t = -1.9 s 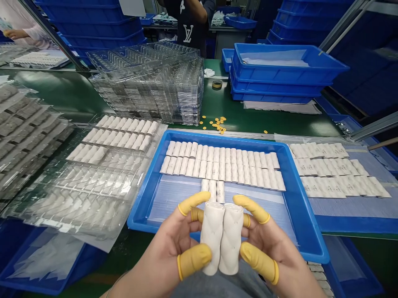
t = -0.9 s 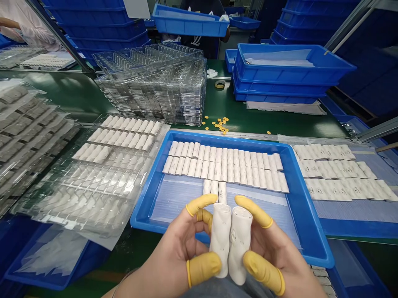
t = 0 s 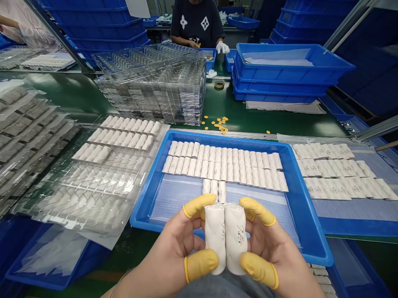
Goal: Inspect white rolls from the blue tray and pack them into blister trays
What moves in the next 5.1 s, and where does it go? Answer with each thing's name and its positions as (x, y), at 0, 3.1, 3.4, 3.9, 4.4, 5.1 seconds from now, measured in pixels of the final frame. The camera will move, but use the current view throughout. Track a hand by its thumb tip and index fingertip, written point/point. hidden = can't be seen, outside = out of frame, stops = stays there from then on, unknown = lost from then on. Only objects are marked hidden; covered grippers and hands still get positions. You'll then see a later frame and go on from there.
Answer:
white quilted roll: (215, 238) hidden (107, 155) stops
white quilted roll: (236, 238) hidden (115, 156) stops
white quilted roll: (206, 188) (206, 188) (206, 188) (206, 189) (206, 202) (216, 234)
white quilted roll: (222, 191) (222, 191) (221, 191) (224, 194) (230, 200) (237, 236)
left hand: (215, 253)/(211, 197) (125, 153)/(121, 145) (192, 186)/(192, 178) (211, 193)/(209, 185) (210, 204)/(210, 182) (214, 242)/(220, 194)
right hand: (249, 258)/(242, 201) (233, 198)/(233, 188) (222, 198)/(222, 185) (221, 198)/(222, 190) (225, 197)/(227, 182) (252, 243)/(235, 194)

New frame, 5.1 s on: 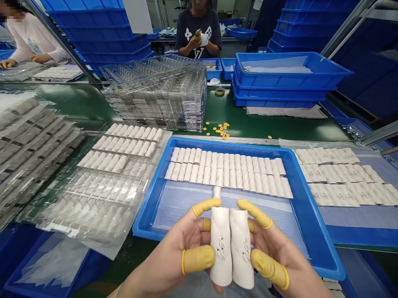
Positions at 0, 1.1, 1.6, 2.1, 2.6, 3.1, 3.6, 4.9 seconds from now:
white quilted roll: (221, 246) (222, 254) (218, 254) (217, 244) (221, 239) (222, 240) (222, 237) (220, 240)
white quilted roll: (241, 248) hidden (240, 254) (238, 248) (240, 240) (244, 241) (242, 239) (238, 240)
left hand: (218, 255)/(224, 203) (218, 266)/(225, 216) (212, 264)/(221, 209) (216, 249)/(221, 202) (222, 246)/(221, 198) (213, 241)/(215, 199) (215, 243)/(215, 196) (217, 242)/(218, 202)

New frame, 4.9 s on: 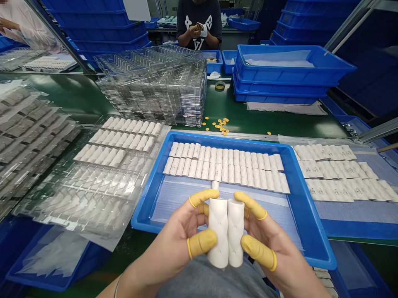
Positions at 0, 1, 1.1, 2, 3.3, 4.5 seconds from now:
white quilted roll: (218, 233) (220, 234) (220, 235) (223, 233) (220, 220) (218, 240)
white quilted roll: (236, 233) (239, 235) (238, 233) (246, 237) (243, 218) (235, 240)
left hand: (215, 234)/(216, 195) (222, 251)/(218, 195) (220, 249)/(218, 197) (222, 246)/(231, 221) (223, 226)/(219, 198) (218, 254)/(216, 197)
right hand: (245, 234)/(236, 195) (255, 247)/(242, 195) (252, 245)/(241, 194) (235, 241)/(237, 221) (245, 228)/(255, 212) (244, 255)/(240, 202)

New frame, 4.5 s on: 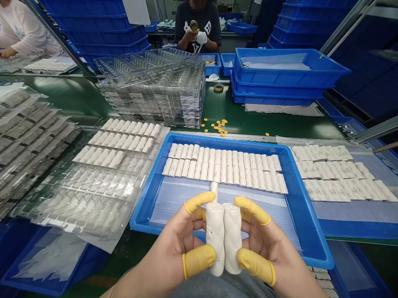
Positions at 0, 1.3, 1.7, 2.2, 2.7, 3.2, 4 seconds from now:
white quilted roll: (215, 238) (208, 240) (220, 236) (216, 237) (208, 237) (214, 230) (219, 234)
white quilted roll: (233, 238) (236, 234) (240, 229) (235, 237) (229, 238) (231, 232) (236, 230)
left hand: (215, 252)/(214, 196) (198, 253)/(209, 196) (221, 255)/(218, 200) (215, 252)/(214, 197) (208, 224)/(211, 202) (212, 236)/(212, 193) (212, 234)/(214, 194)
right hand: (241, 253)/(237, 201) (227, 248)/(233, 204) (236, 243)/(225, 210) (242, 243)/(239, 197) (237, 245)/(233, 203) (244, 241)/(235, 197) (245, 235)/(236, 195)

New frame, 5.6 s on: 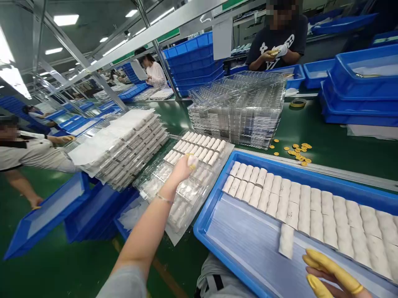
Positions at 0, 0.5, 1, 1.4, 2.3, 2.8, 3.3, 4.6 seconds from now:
white quilted roll: (191, 161) (188, 164) (195, 167) (196, 171) stops
white quilted roll: (195, 163) (193, 165) (200, 170) (201, 173) stops
white quilted roll: (287, 241) (287, 241) (287, 241) (289, 242) (312, 276) outside outside outside
white quilted roll: (228, 184) (228, 184) (228, 184) (232, 185) (252, 225) outside outside outside
left hand: (201, 164)/(199, 159) (198, 166)/(194, 161) (207, 172)/(203, 165) (241, 192)/(239, 183) (264, 249)/(254, 205) outside/(317, 255) outside/(329, 267) outside/(328, 279)

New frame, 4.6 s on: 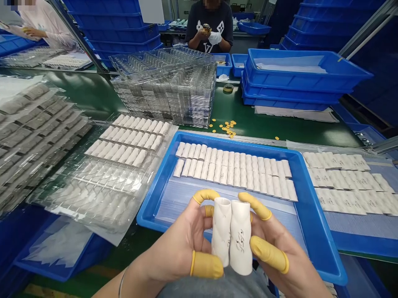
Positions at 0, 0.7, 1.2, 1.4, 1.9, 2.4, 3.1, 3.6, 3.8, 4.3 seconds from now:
white quilted roll: (241, 238) (240, 239) (246, 235) (246, 242) (244, 245) (246, 240) (245, 238) (247, 244) (252, 253) (247, 247)
white quilted roll: (221, 232) (213, 235) (213, 273) (211, 233) (221, 238) (223, 238) (226, 240) (225, 248) (227, 253) (225, 251)
left hand: (232, 286)/(224, 202) (216, 257)/(212, 200) outside/(228, 241) (211, 244)/(215, 197) (220, 243)/(224, 198) (220, 235)/(223, 196) (221, 234)/(224, 198) (219, 244)/(224, 199) (220, 256)/(224, 203) (222, 269)/(225, 204)
right hand: (253, 234)/(239, 195) (254, 244)/(241, 198) (258, 238)/(247, 196) (259, 247)/(247, 200) (259, 246)/(245, 201) (261, 237)/(250, 200) (257, 237)/(245, 199) (259, 243)/(244, 199) (269, 256)/(249, 203) (264, 262)/(246, 200)

